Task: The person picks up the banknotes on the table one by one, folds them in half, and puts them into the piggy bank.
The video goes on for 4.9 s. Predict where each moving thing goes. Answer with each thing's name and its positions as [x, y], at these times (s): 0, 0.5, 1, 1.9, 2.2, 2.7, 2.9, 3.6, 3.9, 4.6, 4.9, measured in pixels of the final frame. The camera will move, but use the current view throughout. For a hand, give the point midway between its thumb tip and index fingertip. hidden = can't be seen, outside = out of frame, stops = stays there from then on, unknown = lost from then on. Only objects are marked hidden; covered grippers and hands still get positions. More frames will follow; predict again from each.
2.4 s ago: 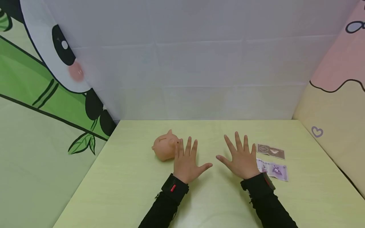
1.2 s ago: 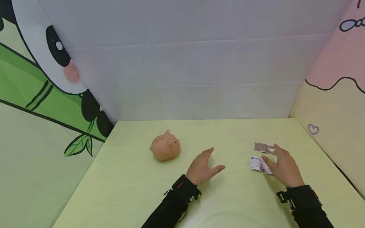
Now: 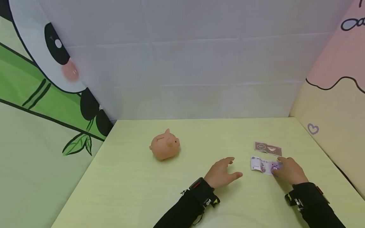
purple toy banknote: [266, 166] [264, 166] [262, 166] [250, 162] [243, 168] [235, 169] [231, 167] [221, 157] [214, 154] [199, 151] [198, 150]
left hand: [233, 166] [231, 164] [229, 163] [228, 161] [227, 165] [222, 165] [217, 162] [204, 154] [197, 151] [181, 149] [179, 148]
right hand: [270, 164] [269, 163] [268, 162] [251, 159] [246, 163] [242, 164] [239, 164] [233, 155] [228, 151] [214, 148] [212, 149]

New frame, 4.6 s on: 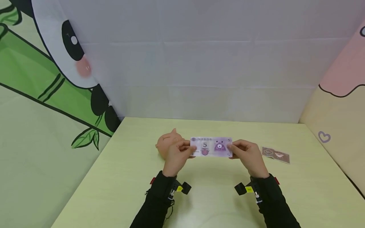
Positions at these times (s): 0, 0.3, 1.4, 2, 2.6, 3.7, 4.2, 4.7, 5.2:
purple toy banknote: [211, 147] [210, 147] [217, 144] [219, 145] [215, 146] [212, 147] [212, 148] [215, 149] [214, 152]
left hand: [190, 146] [188, 145] [202, 145] [207, 145] [210, 147] [211, 152] [212, 153] [204, 146] [202, 145]
right hand: [223, 147] [221, 147] [221, 143] [218, 145] [214, 147] [210, 150] [212, 150] [216, 148] [215, 149]

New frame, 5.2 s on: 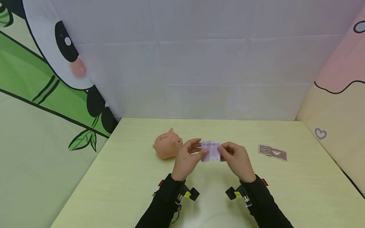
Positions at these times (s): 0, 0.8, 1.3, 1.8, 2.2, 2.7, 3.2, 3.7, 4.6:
left hand: [199, 144] [200, 149] [199, 149] [198, 148] [198, 147] [199, 147] [202, 148] [204, 148] [205, 150]
right hand: [212, 149] [211, 148] [209, 149] [209, 151] [210, 150] [210, 150] [210, 150] [207, 151] [205, 151]

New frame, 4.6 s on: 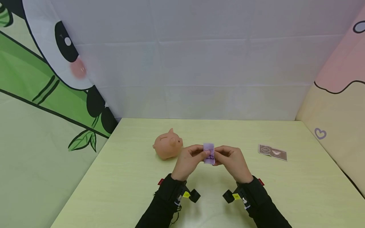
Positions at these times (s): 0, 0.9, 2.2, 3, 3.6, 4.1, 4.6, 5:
left hand: [204, 150] [205, 150] [204, 151] [204, 151] [207, 153] [208, 155] stops

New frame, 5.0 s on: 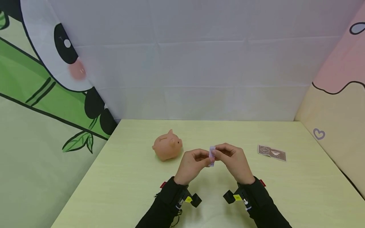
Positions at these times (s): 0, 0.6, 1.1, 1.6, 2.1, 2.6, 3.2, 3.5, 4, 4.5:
pink piggy bank: [168, 146] [168, 146] [168, 146] [168, 146] [168, 146] [168, 146] [169, 146] [171, 147] [176, 150] [183, 154]
left hand: [208, 157] [209, 158] [208, 158] [205, 156] [172, 135] [159, 138] [161, 140] [162, 141] [167, 144] [175, 148]

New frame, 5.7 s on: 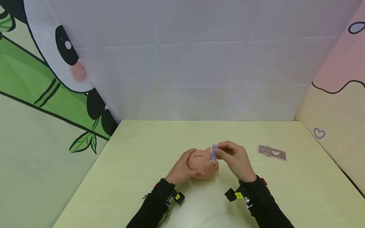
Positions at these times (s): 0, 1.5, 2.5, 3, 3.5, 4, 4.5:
purple toy banknote: [214, 153] [208, 156] [208, 159] [207, 159] [208, 160] stops
pink piggy bank: [202, 164] [210, 171] stops
left hand: [195, 159] [205, 166] stops
right hand: [209, 149] [203, 153] [202, 157] [202, 157] [204, 157] [204, 159] [204, 163]

